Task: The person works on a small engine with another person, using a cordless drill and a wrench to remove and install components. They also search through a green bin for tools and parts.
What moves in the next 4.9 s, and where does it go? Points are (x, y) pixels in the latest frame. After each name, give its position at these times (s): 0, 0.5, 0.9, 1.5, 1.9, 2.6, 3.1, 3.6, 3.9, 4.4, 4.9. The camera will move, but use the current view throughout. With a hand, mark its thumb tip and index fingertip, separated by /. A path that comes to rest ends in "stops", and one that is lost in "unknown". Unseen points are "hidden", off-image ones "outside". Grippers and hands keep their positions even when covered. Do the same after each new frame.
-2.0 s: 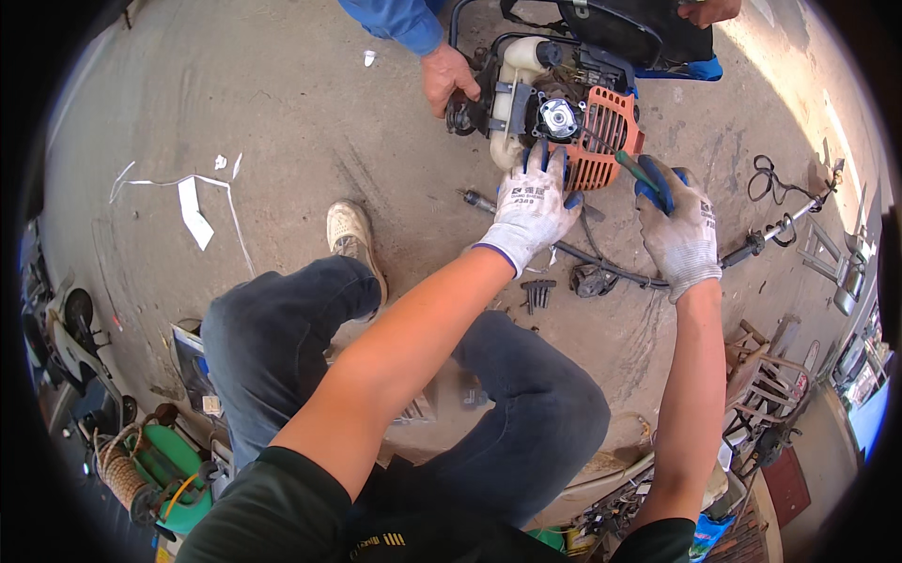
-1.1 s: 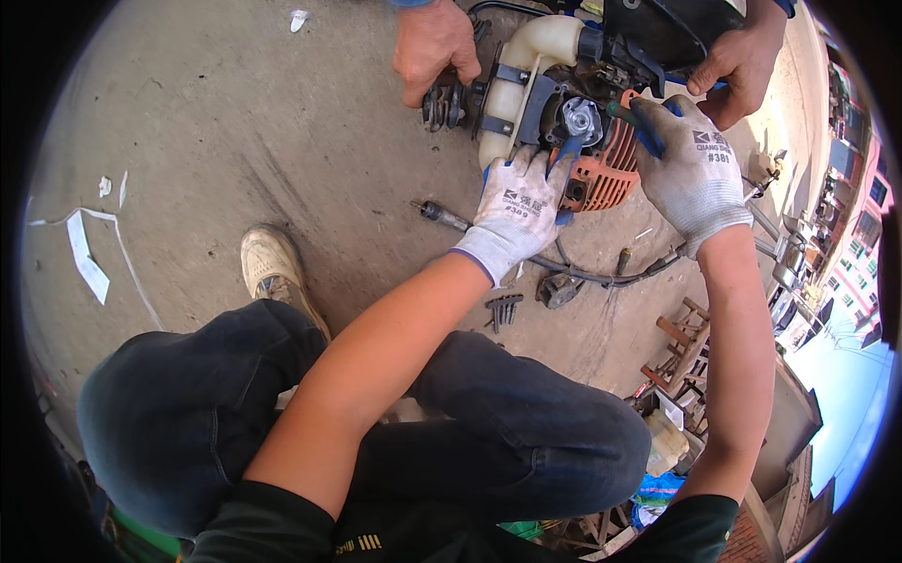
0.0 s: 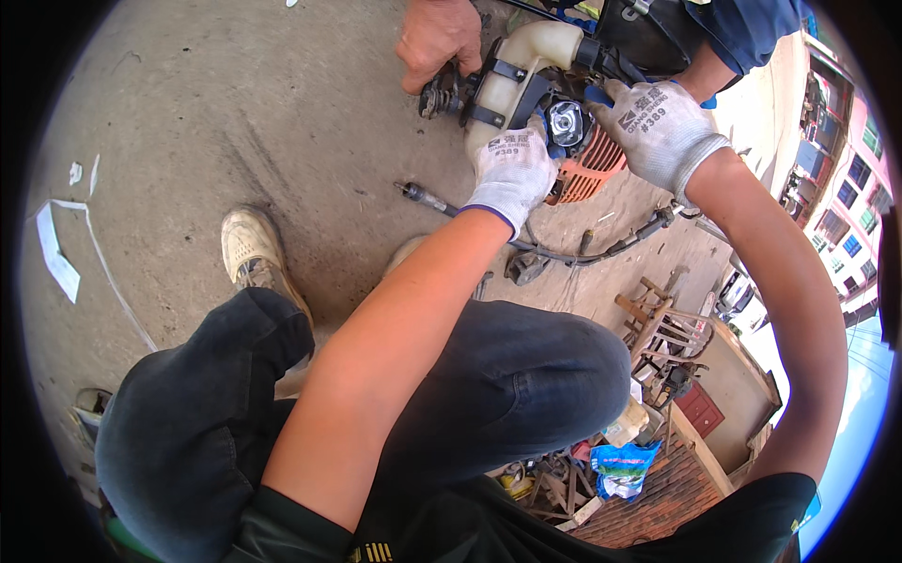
green-handled screwdriver: (595, 93) (596, 100) (601, 106) hidden hidden (602, 131) (594, 114) (609, 117) (598, 172) (677, 341) (459, 550)
left hand: (550, 163)/(531, 143) (567, 159)/(525, 148) (565, 157)/(527, 129) (556, 152)/(533, 132) (568, 154)/(531, 134) (556, 153)/(522, 110) (561, 156)/(521, 115) (555, 157)/(520, 114) (552, 155)/(516, 108) (525, 200)/(512, 141) (357, 239)/(338, 210)
right hand: (635, 129)/(602, 102) (612, 113)/(609, 98) (621, 121)/(603, 91) (592, 144)/(595, 131) (582, 142)/(589, 123) (602, 145)/(600, 116) (592, 144)/(590, 121) (600, 116)/(612, 144) (612, 179)/(588, 165) (682, 358)/(670, 328) (503, 545)/(506, 544)

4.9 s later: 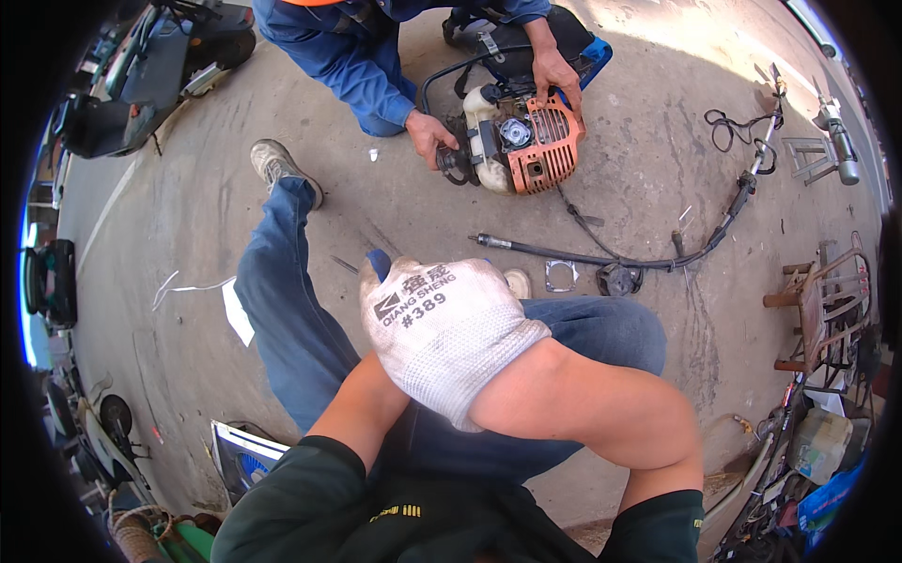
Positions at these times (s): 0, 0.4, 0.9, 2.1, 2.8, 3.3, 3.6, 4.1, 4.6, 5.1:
green-handled screwdriver: (355, 269) (281, 289) (295, 301) (332, 297) (661, 336) (534, 382) (519, 378) stops
left hand: (468, 299)/(453, 285) (459, 310)/(447, 301) (456, 304)/(441, 302) (467, 276)/(452, 262) (423, 294)/(413, 294) (428, 291)/(418, 289) (428, 293)/(418, 291) (452, 294)/(440, 289) (454, 277)/(442, 270) (511, 250)/(503, 242)
right hand: (408, 317)/(387, 274) (330, 358)/(320, 327) (350, 349)/(346, 325) (383, 369)/(374, 322) (658, 347)/(659, 337) (525, 393)/(541, 390) (546, 369)/(566, 369) (554, 365)/(571, 359) (569, 434)/(604, 438) (554, 435)/(570, 450)

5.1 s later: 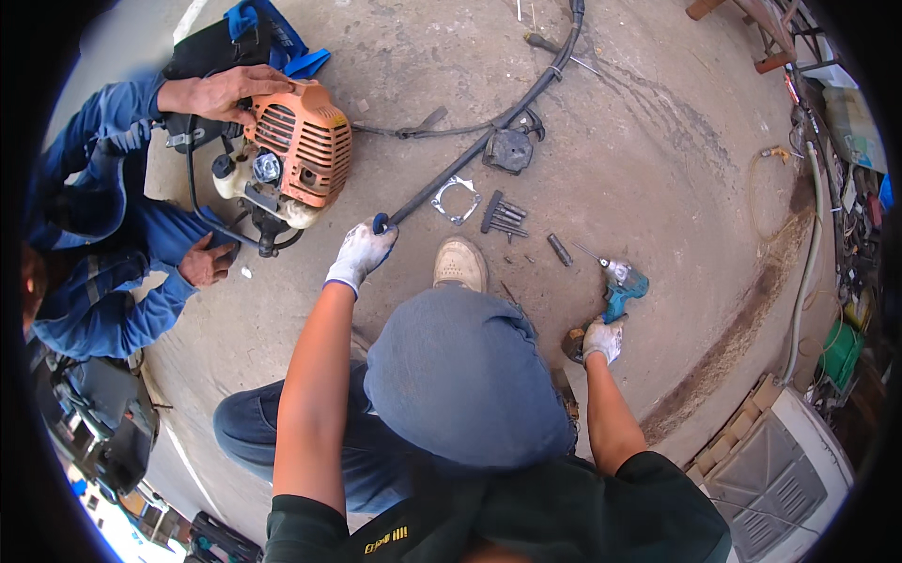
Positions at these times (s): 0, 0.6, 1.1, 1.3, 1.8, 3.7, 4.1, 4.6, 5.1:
left hand: (392, 230)/(385, 225) (284, 212)/(274, 223) (470, 151)/(448, 158) (798, 100)/(789, 101) unknown
right hand: (601, 319)/(628, 316) (563, 428)/(544, 426) (682, 509)/(670, 501) (794, 466)/(791, 455) (814, 421)/(809, 421) (849, 416)/(848, 411) (844, 371)/(845, 363) (840, 371)/(840, 362) (822, 367)/(818, 363)

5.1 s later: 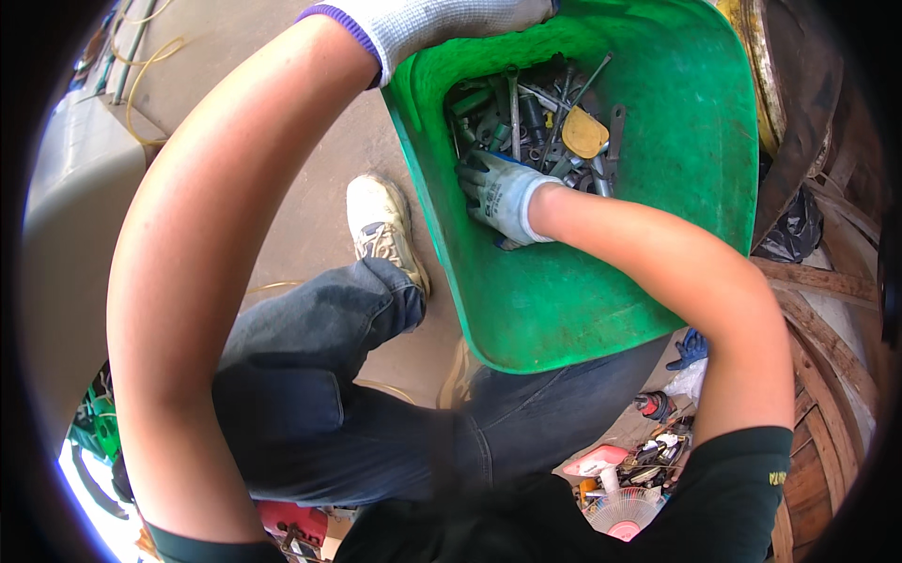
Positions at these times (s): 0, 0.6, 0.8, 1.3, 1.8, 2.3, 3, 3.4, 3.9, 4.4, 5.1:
green plastic tool bin: (564, 176) (566, 191) (566, 189) (563, 193) (560, 187) (559, 183) (548, 155) (552, 158) (559, 169) stops
yellow tape measure: (585, 132) (585, 132) (585, 132) (585, 123) (585, 113) (595, 129) (595, 129) (492, 111) hidden hidden hidden
left hand: outside outside outside outside outside outside (568, 178)/(607, 163) (469, 204)/(494, 174) (523, 199)/(565, 178) (523, 201)/(575, 188) (500, 181)/(516, 142)
right hand: (515, 245)/(478, 210) (535, 183)/(509, 140) (491, 202)/(462, 150) (563, 138)/(563, 122) (595, 138)/(607, 139) (665, 141)/(678, 81) (707, 205)/(720, 184) (705, 206)/(717, 186) (709, 206)/(713, 195) (698, 201)/(712, 179) (699, 203)/(718, 176)

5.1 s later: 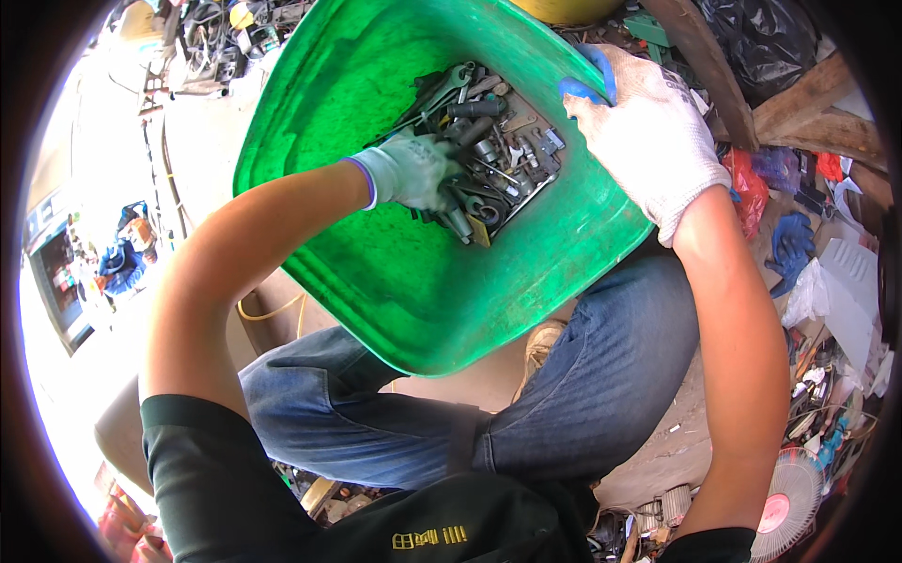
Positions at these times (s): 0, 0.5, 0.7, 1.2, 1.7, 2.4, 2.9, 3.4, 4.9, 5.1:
green plastic tool bin: (445, 172) (439, 176) (439, 175) (437, 167) (429, 161) (441, 165) (444, 169) (445, 169) (429, 150) (429, 150)
left hand: (446, 206)/(453, 161) (491, 129)/(460, 69) (493, 130)/(471, 81) (496, 161)/(481, 121) (492, 115)/(453, 88) (460, 74)/(459, 77) (459, 72)/(456, 75) (456, 73)/(447, 65) (377, 248)/(376, 222) (375, 242)/(380, 210)
right hand: (574, 101)/(588, 50) (581, 94)/(591, 75) (576, 90)/(592, 61) (581, 100)/(593, 64) (590, 101)/(595, 67) (573, 96)/(587, 70) (574, 101)/(582, 78) (575, 101)/(582, 84) (776, 349)/(773, 321) (690, 405)/(688, 386)

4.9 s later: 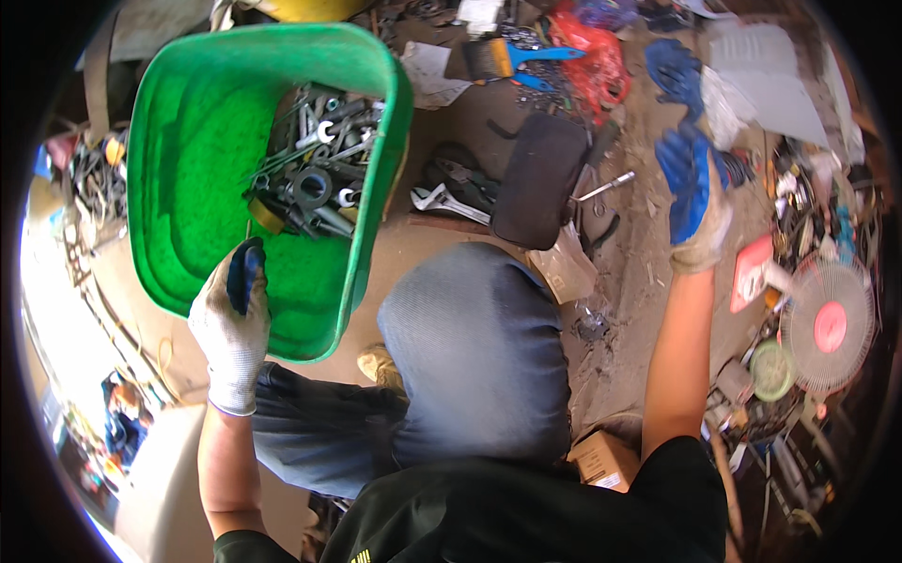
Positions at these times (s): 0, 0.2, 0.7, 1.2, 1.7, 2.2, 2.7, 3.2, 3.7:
small thin metal tool: (248, 234) (247, 223) (249, 205) (180, 386) outside (105, 485) hidden hidden hidden
left hand: (255, 268)/(246, 247) (255, 265)/(247, 237) (260, 248)/(248, 220) (173, 383)/(194, 383) outside (108, 488)/(107, 488) (132, 440)/(140, 439) (97, 414)/(96, 412) (89, 379)/(95, 377)
right hand: (707, 149)/(687, 129) (669, 270)/(656, 255) (600, 304)/(594, 302) (716, 517)/(721, 470) outside/(572, 552) (84, 243)/(109, 222) unknown

